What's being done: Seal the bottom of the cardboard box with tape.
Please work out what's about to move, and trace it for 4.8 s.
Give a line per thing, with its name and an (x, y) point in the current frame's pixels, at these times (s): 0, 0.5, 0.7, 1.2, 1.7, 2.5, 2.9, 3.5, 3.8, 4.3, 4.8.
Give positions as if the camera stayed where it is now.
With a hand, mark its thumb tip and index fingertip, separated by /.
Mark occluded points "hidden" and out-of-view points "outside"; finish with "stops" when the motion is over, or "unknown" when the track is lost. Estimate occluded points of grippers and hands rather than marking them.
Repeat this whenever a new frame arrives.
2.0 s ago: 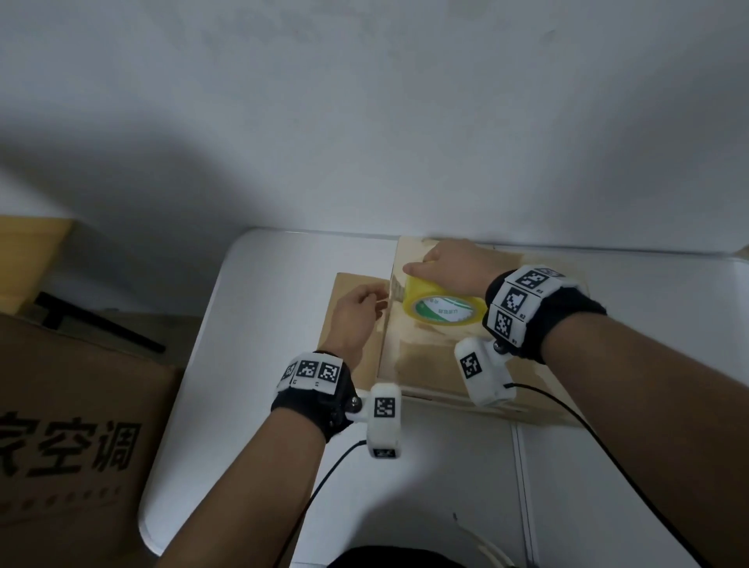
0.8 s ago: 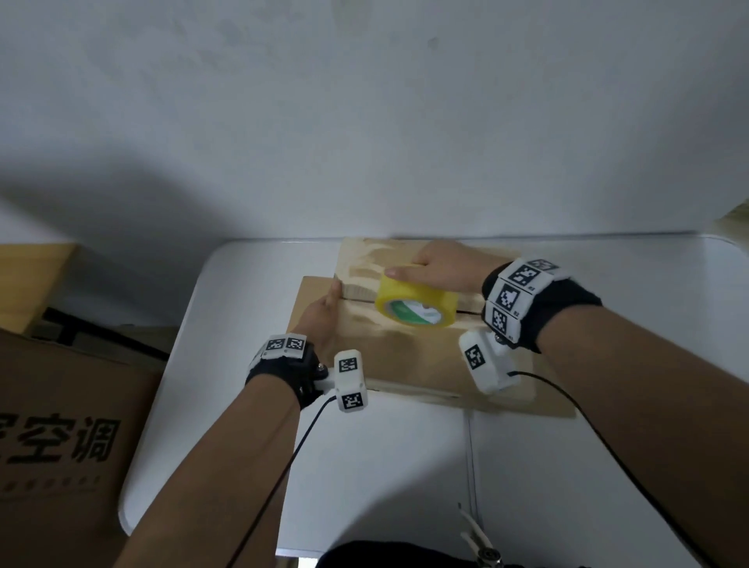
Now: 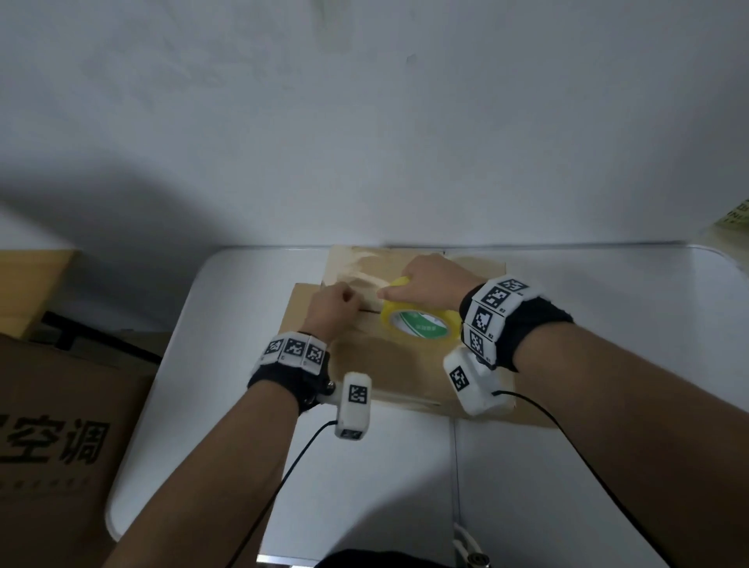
cardboard box: (407, 337) (415, 339) (415, 332) (420, 331) (419, 331) (417, 329) (422, 329) (416, 323) (404, 322) stops
yellow tape roll: (419, 317) (422, 313) (481, 320) (533, 337) (565, 349) (537, 345) (534, 347) (541, 355) (529, 357) (513, 364) (519, 363)
black-handled scissors: hidden hidden hidden (631, 439) (631, 439) (631, 439) (631, 439) (631, 439) (631, 429) (632, 413) (633, 397)
left hand: (354, 291)/(352, 297) (381, 302)/(376, 298) (378, 296)/(375, 296) (387, 294)/(373, 301) (383, 297)/(373, 303) (406, 304)/(384, 303) (509, 310)/(494, 276) (511, 317)/(487, 279) (499, 326)/(470, 279) (493, 331)/(471, 278) (488, 331)/(472, 279)
right hand: (378, 291)/(406, 295) (400, 278)/(415, 293) (436, 294)/(473, 299) (495, 298)/(543, 311) (531, 309)/(572, 335) (518, 313)/(550, 340) (521, 314)/(536, 340) (522, 324)/(520, 336) (523, 337)/(539, 358) (499, 347)/(505, 345) (613, 397)/(613, 389)

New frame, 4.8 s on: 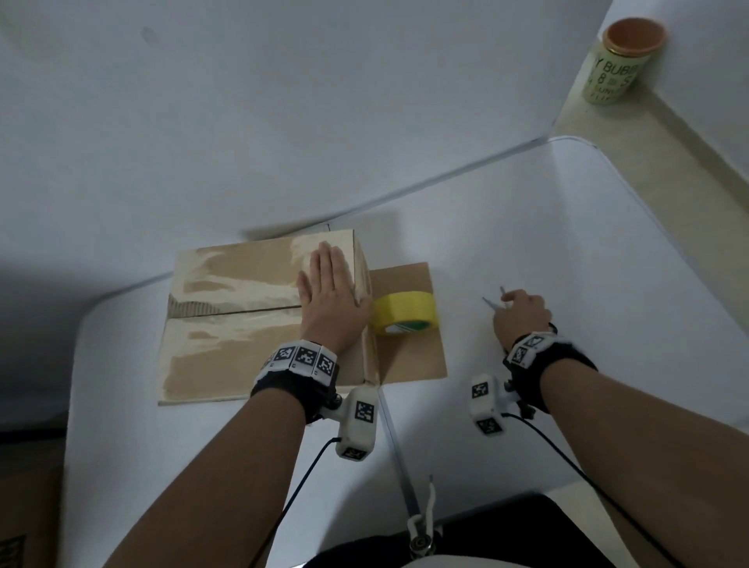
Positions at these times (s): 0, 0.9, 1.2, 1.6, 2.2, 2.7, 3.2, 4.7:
yellow tape roll: (405, 313) (405, 313) (405, 313) (405, 313) (397, 317) (433, 315) (430, 308) (421, 321)
black-handled scissors: (506, 309) (482, 307) (451, 309) (459, 295) (414, 303) (444, 301) (462, 292) (399, 339)
left hand: (367, 295)/(334, 249) (363, 283)/(343, 244) (366, 292)/(362, 286) (368, 296)/(361, 290) (362, 298)/(361, 290) (367, 294)/(360, 284) stops
right hand: (504, 311)/(505, 302) (481, 316)/(491, 309) (443, 299)/(433, 315) (447, 306)/(459, 291) (421, 314)/(418, 290) (452, 305)/(439, 279) (466, 306)/(466, 280) (390, 327)/(388, 346)

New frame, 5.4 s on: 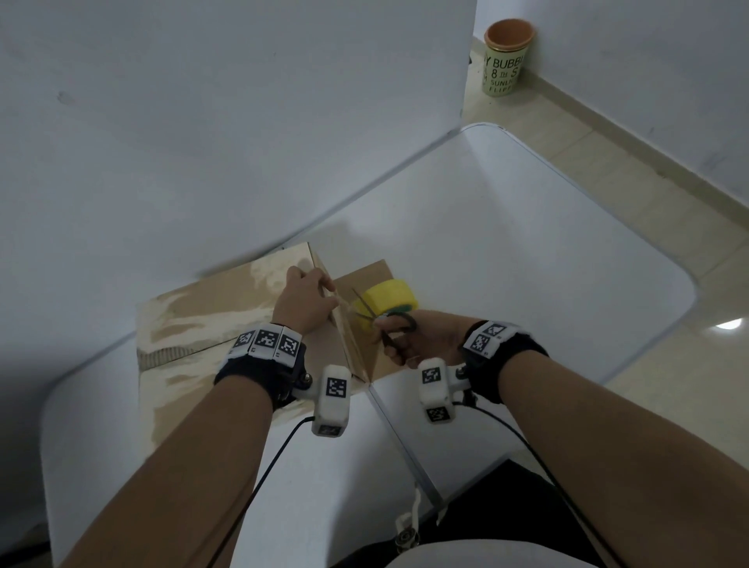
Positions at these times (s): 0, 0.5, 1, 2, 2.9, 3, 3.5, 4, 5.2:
yellow tape roll: (386, 302) (433, 267) (434, 266) (496, 266) stops
black-handled scissors: (379, 320) (454, 267) (458, 266) (487, 294) stops
left hand: (335, 301)/(330, 289) (331, 300)/(330, 289) (330, 301)/(329, 290) (329, 296)/(332, 285) (328, 293)/(332, 282) (328, 293)/(332, 282) (327, 294)/(332, 282) (325, 291)/(331, 278) (345, 298)/(356, 297)
right hand: (376, 321)/(379, 338) (441, 280)/(443, 282) (448, 288)/(468, 255) (383, 296)/(373, 293) (466, 281)/(457, 268) (463, 280)/(453, 268) (441, 266)/(427, 263) (351, 304)/(348, 304) (404, 304)/(396, 302)

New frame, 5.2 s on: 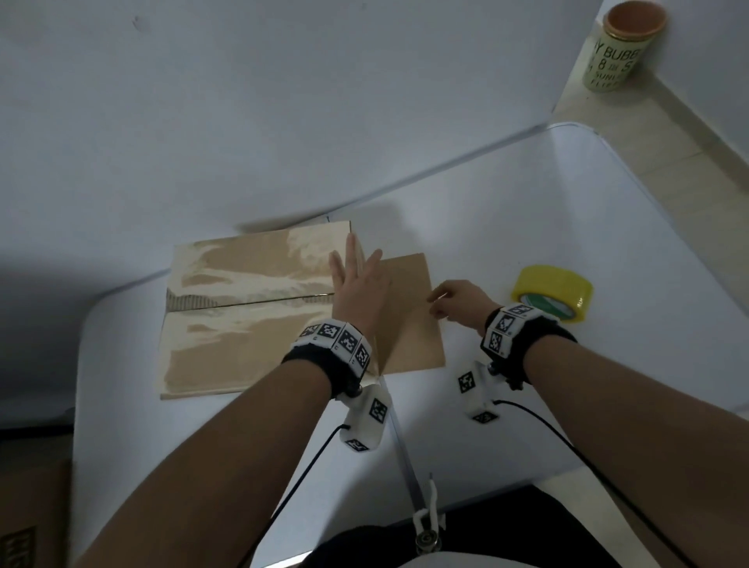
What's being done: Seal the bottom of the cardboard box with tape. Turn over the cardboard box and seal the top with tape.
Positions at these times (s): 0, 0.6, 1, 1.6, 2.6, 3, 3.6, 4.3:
cardboard box: (272, 312) (268, 320) (271, 321) (269, 321) (341, 331) (333, 341) (325, 341) (325, 341)
yellow tape roll: (551, 294) (551, 294) (551, 294) (551, 294) (551, 294) (551, 294) (535, 281) (465, 290)
left hand: (376, 288)/(388, 288) (297, 314)/(288, 286) unknown
right hand: (436, 308)/(428, 303) (368, 320)/(358, 323) (362, 311)/(360, 314) (356, 262)/(357, 259) (410, 317)/(424, 336) (524, 312)/(509, 315) (556, 263)/(558, 265) (451, 234)/(459, 266)

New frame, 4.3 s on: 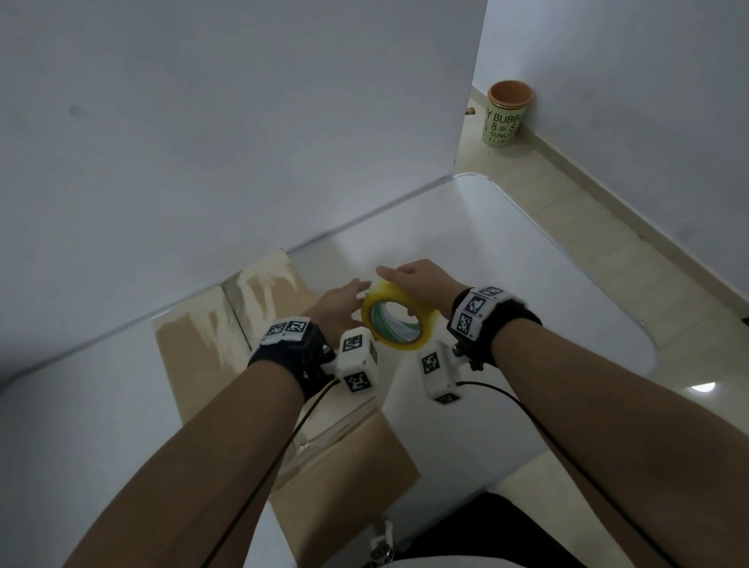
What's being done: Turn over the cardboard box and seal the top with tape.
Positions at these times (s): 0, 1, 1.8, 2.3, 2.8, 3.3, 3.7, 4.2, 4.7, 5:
yellow tape roll: (398, 315) (454, 335) (373, 301) (251, 339) (137, 405) (173, 429) (233, 418) (286, 411) (341, 420) (336, 458)
left hand: (362, 282)/(372, 292) (391, 318)/(403, 302) (336, 280)/(340, 280) (161, 313)/(187, 328) (137, 365)/(141, 368) (118, 398)/(126, 387) (163, 416)/(170, 405) (166, 426)/(167, 422) (153, 495)/(158, 492) (192, 510)/(190, 499)
right hand: (378, 268)/(390, 295) (441, 303)/(429, 306) (339, 264)/(347, 265) (199, 314)/(256, 314) (184, 315)/(199, 342) (77, 411)/(179, 382) (163, 413)/(215, 401) (219, 421)/(280, 398) (280, 443)/(321, 400) (305, 474)/(324, 424)

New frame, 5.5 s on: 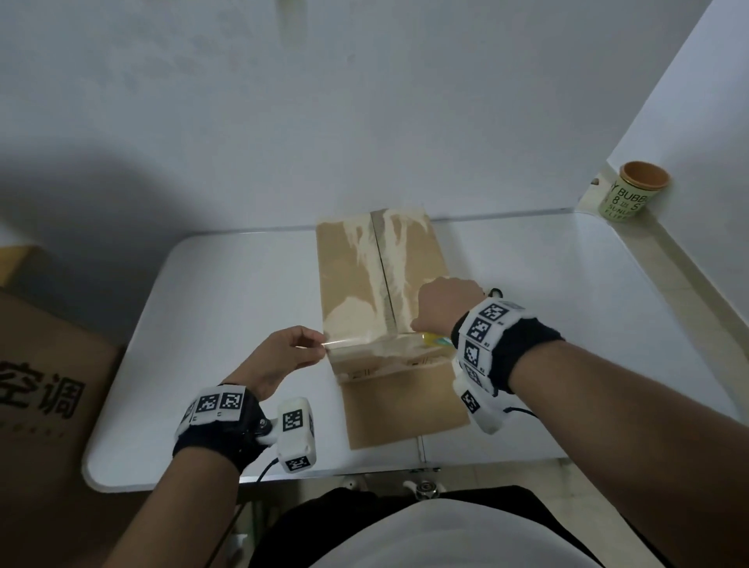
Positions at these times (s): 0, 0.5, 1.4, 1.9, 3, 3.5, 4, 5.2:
yellow tape roll: (438, 338) (470, 311) (461, 310) (464, 303) (405, 343) (407, 344) (403, 343) (413, 344)
left hand: (322, 354)/(324, 344) (318, 355)/(320, 344) (284, 334)/(286, 326) (364, 345)/(355, 337) (334, 352)/(339, 332) (313, 359)/(313, 357) (314, 346)/(319, 347) (338, 313)/(328, 344)
right hand: (420, 318)/(437, 320) (410, 316)/(417, 327) (403, 316)/(407, 326) (402, 321)/(410, 317) (385, 326)/(393, 325) (387, 331)/(406, 328) (382, 319)/(391, 314) (397, 339)/(409, 331)

